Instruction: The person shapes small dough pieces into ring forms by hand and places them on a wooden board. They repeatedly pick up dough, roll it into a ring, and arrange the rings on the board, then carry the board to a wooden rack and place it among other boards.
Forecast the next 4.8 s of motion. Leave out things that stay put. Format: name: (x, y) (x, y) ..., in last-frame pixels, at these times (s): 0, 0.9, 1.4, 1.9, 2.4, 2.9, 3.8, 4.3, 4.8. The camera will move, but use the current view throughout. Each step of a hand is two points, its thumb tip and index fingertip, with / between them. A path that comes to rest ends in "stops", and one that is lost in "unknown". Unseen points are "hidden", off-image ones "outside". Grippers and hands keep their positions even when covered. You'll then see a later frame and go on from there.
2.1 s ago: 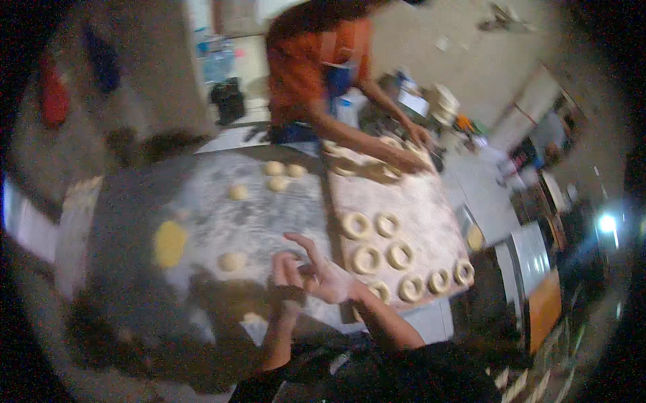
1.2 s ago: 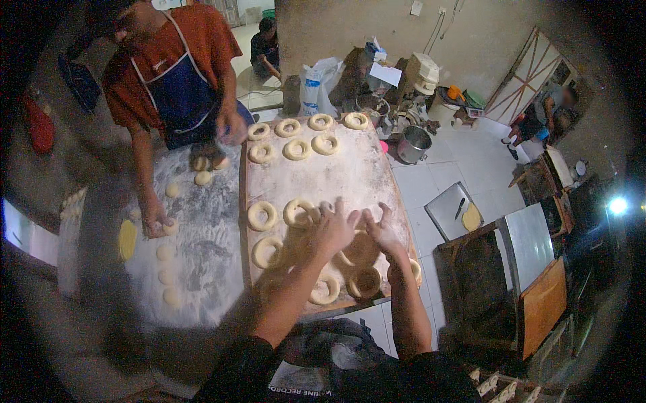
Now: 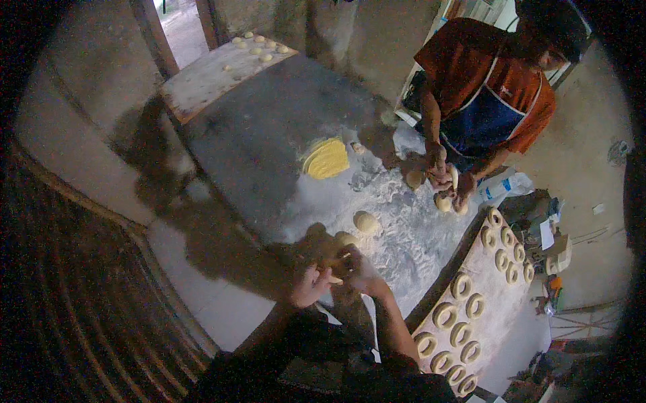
dough piece shaped into a ring: (331, 274) (375, 265) (448, 323) (486, 367) (487, 373) (474, 355) (484, 360) stops
dough piece shaped into a ring: (345, 242) (345, 242) (345, 242) (345, 242) (345, 242) (345, 242) (332, 247) (349, 234) (393, 267)
left hand: (328, 273)/(325, 267) (360, 260)/(360, 248) (439, 295)/(441, 296) (482, 349)/(486, 342) (500, 353)/(498, 345) (480, 351)/(492, 333) (325, 247)/(316, 237) (344, 244)/(345, 221) (368, 248)/(369, 241)
right hand: (335, 271)/(340, 256) (392, 258)/(379, 241) (451, 307)/(452, 291) (504, 366)/(498, 345) (510, 369)/(505, 354) (472, 355)/(490, 354) (335, 242)/(345, 232) (349, 234)/(368, 205) (388, 256)/(385, 237)

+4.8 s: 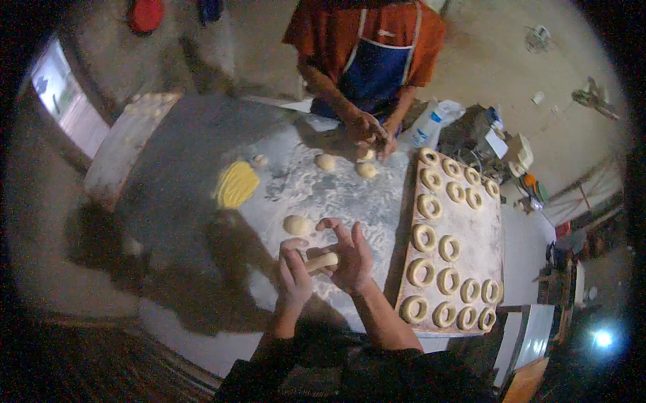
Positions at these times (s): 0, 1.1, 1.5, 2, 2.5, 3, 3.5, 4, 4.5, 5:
dough piece shaped into a ring: (321, 262) (495, 276) (481, 261) (470, 260) stops
dough piece shaped into a ring: (297, 225) (297, 225) (297, 225) (297, 225) (297, 225) (299, 237) (282, 234) (339, 246) (488, 266) (511, 272)
left hand: (298, 251)/(298, 243) (483, 254)/(476, 254) (482, 233)/(474, 223) (467, 253)/(466, 232) (360, 252)/(354, 235) (294, 243)/(290, 238) (280, 234)/(266, 214) (328, 240)/(330, 235) (464, 247)/(461, 247) (502, 248)/(495, 246)
right hand: (316, 252)/(308, 233) (518, 258)/(498, 244) (497, 239)/(488, 235) (468, 252)/(480, 240) (365, 242)/(363, 233) (301, 238)/(301, 223) (291, 238)/(286, 214) (349, 239)/(339, 224) (495, 250)/(478, 241) (519, 254)/(505, 247)

